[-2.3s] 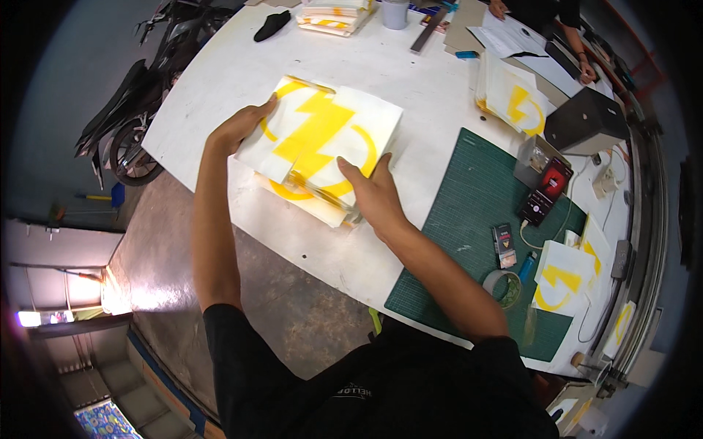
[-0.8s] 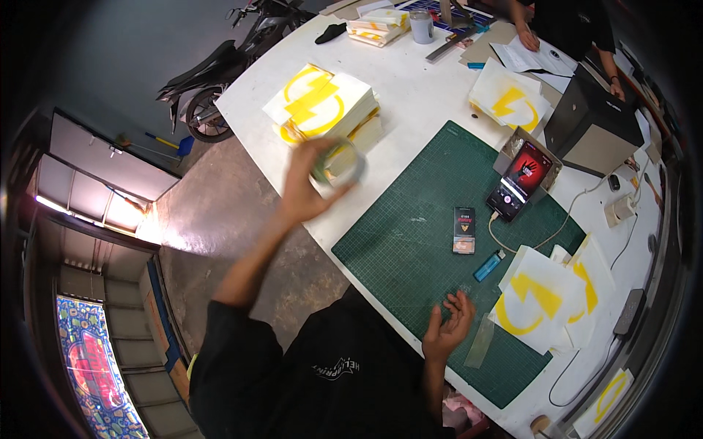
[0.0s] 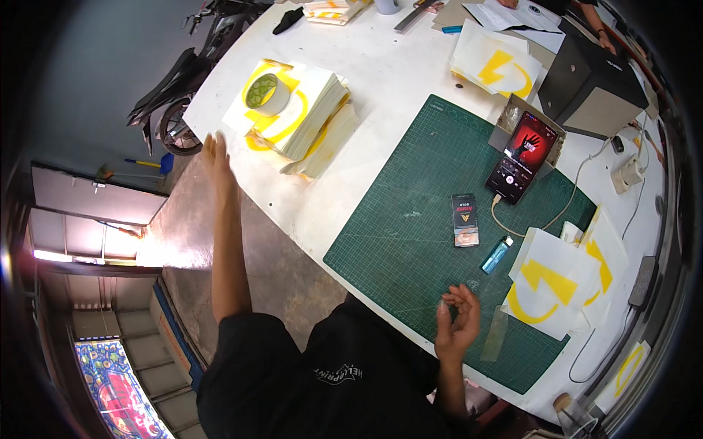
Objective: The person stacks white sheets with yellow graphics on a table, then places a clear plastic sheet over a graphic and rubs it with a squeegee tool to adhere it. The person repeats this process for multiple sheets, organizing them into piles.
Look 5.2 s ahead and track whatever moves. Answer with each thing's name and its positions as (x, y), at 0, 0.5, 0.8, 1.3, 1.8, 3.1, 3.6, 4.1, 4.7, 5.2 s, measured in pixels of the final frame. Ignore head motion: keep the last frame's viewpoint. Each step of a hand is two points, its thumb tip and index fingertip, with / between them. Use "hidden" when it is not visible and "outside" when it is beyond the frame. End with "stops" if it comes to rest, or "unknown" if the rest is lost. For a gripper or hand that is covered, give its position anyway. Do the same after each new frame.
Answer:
stack of folded white and yellow papers: (288, 106) (288, 106) (290, 110) (287, 117) (286, 117) (285, 117) (286, 121) (287, 119) (288, 113) (288, 113)
left hand: (220, 136)/(211, 134) (242, 157)/(270, 149) (238, 159)/(268, 150) (239, 154)/(258, 138) (244, 150)/(260, 134) (230, 143)/(246, 133) (225, 139)/(244, 132) (225, 134)/(238, 135) (325, 291)/(326, 265) (351, 388)/(360, 384)
right hand: (440, 305)/(458, 286) (363, 56)/(368, 74) (325, 57)/(328, 80) (310, 67)/(311, 82) (310, 68)/(312, 83) (305, 58)/(312, 67) unknown

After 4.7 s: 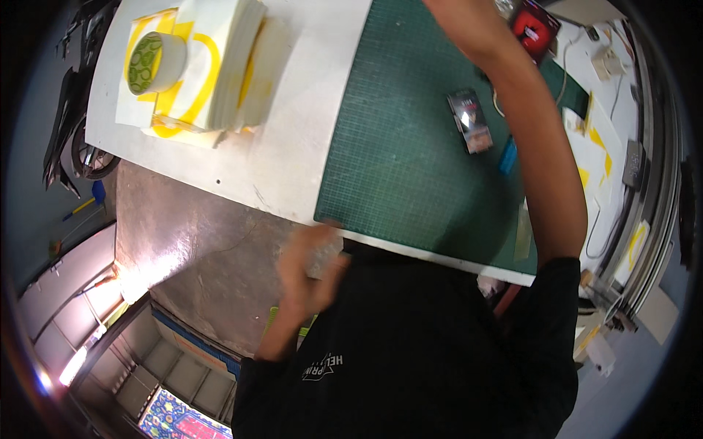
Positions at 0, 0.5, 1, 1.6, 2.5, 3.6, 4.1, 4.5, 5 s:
black cigarette pack: (469, 121) (469, 121) (469, 121) (469, 121) (469, 121) (469, 121) (469, 121) (388, 137) (368, 124)
blue lighter: (509, 155) (509, 155) (509, 155) (509, 155) (509, 155) (509, 155) (509, 141) (417, 146) (423, 184)
left hand: (338, 263)/(323, 232) (404, 340)/(410, 333) (380, 333)/(388, 326) (384, 319)/(387, 306) (389, 318)/(388, 303) (401, 278)/(389, 274) (436, 232)/(431, 217) (405, 163)/(379, 133) (375, 154)/(358, 116)
right hand: outside (428, 321)/(435, 294) (433, 351)/(418, 336) (432, 339)/(424, 326) (427, 323)/(424, 307) (430, 299)/(438, 291) (466, 142)/(501, 129) (397, 174)/(421, 131) (434, 206)/(439, 189)

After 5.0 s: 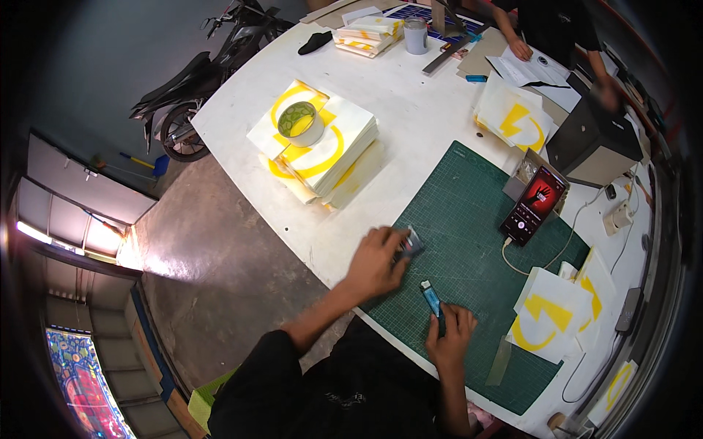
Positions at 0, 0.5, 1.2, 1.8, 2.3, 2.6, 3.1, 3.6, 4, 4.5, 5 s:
black cigarette pack: (410, 241) (335, 110) stops
blue lighter: (432, 299) (429, 299) (362, 114) (356, 120) stops
clear plastic squeegee strip: (500, 361) (500, 361) (500, 361) (499, 348) (516, 374) hidden hidden hidden (522, 382) stops
white paper sheet with yellow lightning logo: (547, 314) (547, 314) (547, 314) (547, 314) (547, 314) (547, 314) (520, 316) (497, 323) (462, 335) (459, 350) (456, 335)
left hand: (406, 261)/(406, 230) (338, 103)/(316, 83) (363, 257)/(355, 244) (389, 262)/(388, 249) (492, 325)/(504, 308) (474, 348)/(487, 332) (447, 318)/(450, 294) (458, 290)/(459, 270) (445, 283)/(442, 295) (432, 309)/(436, 310) (420, 306)/(424, 307)
right hand: (434, 317)/(442, 305) (434, 316)/(441, 306) (358, 136)/(367, 127) (483, 351)/(501, 347) (504, 387)/(515, 391) (557, 350)/(569, 352) (539, 344)/(542, 351) (499, 381)/(510, 356) (490, 366)/(485, 346) (482, 365)/(465, 343) (486, 341)/(469, 326)

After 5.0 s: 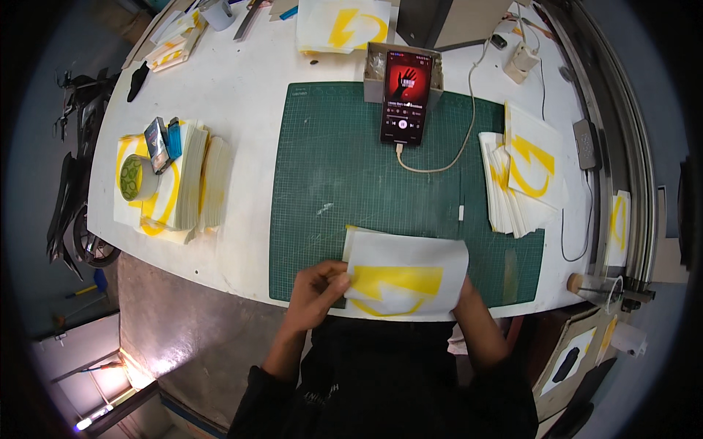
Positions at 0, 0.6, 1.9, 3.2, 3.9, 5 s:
white paper sheet with yellow lightning logo: (404, 274) (407, 268) (392, 223) (389, 238) (390, 235) (393, 228)
left hand: (344, 273)/(352, 268) (368, 287)/(382, 270) (376, 270)/(385, 255) (368, 299)/(367, 269) (370, 268)/(380, 250) (355, 283)/(367, 194)
right hand: (443, 259)/(415, 254) (450, 236)/(427, 244) (429, 249)/(442, 236) (406, 298)/(415, 277) (411, 281)/(414, 267) (411, 252)/(430, 194)

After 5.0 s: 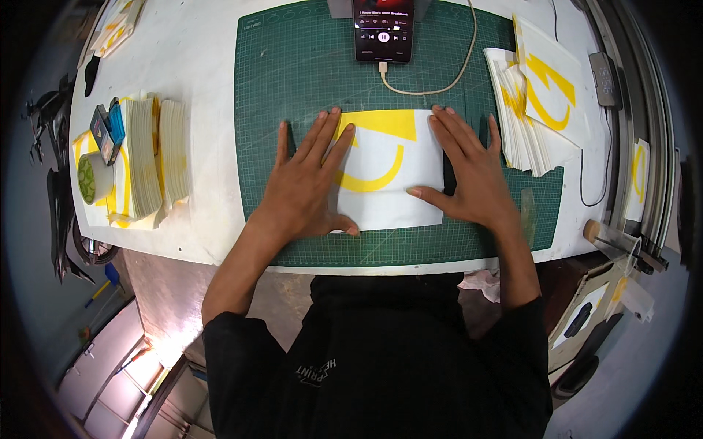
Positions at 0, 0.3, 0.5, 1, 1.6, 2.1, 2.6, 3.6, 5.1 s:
white paper sheet with yellow lightning logo: (384, 168) (383, 170) (382, 176) (384, 174) (388, 189) (380, 195) (379, 194) (378, 196) (376, 202)
left hand: (347, 235)/(348, 128) (361, 225)/(371, 156) (361, 218)/(369, 191) (344, 214)/(339, 178) (352, 213)/(356, 201) (363, 235)/(367, 220) (368, 249)/(369, 221) (368, 248)/(368, 224) (387, 236)/(386, 205)
right hand: (410, 194)/(428, 123) (410, 212)/(405, 176) (415, 210)/(408, 195) (410, 209)/(409, 191) (416, 221)/(408, 208) (408, 237)/(404, 226) (403, 242)/(401, 230) (404, 241)/(402, 231) (391, 168)/(398, 164)

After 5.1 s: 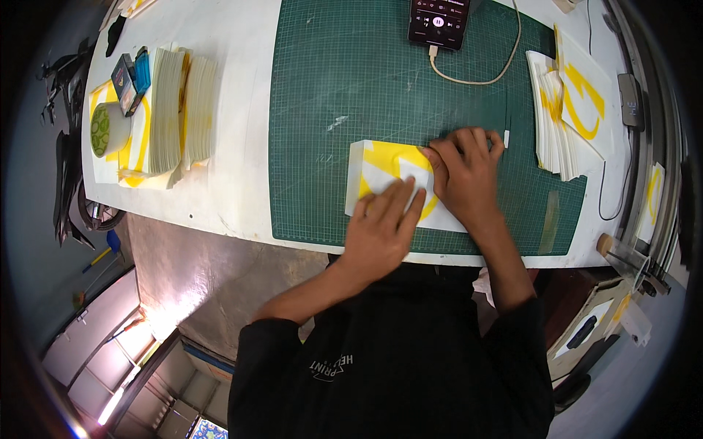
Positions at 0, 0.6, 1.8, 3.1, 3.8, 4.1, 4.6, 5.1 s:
clear plastic squeegee strip: (550, 221) (550, 221) (507, 121) (444, 228) (493, 194) (474, 190) (513, 185) (513, 185)
white paper sheet with yellow lightning logo: (409, 184) (417, 190) (432, 169) (427, 169) (427, 162) (383, 160) (308, 152) (244, 109)
left hand: (415, 221)/(418, 189) (401, 209)/(393, 158) (421, 229)/(407, 178) (428, 205)/(442, 159) (426, 229)/(440, 160) (396, 210)/(390, 154) (313, 167)/(301, 137) (268, 127)/(243, 105)
right hand: (428, 152)/(436, 149) (450, 207)/(475, 162) (498, 150)/(502, 136) (458, 250)/(451, 245) (506, 208)/(511, 195) (488, 211)/(496, 195) (456, 201)/(459, 175) (569, 138)/(583, 120)

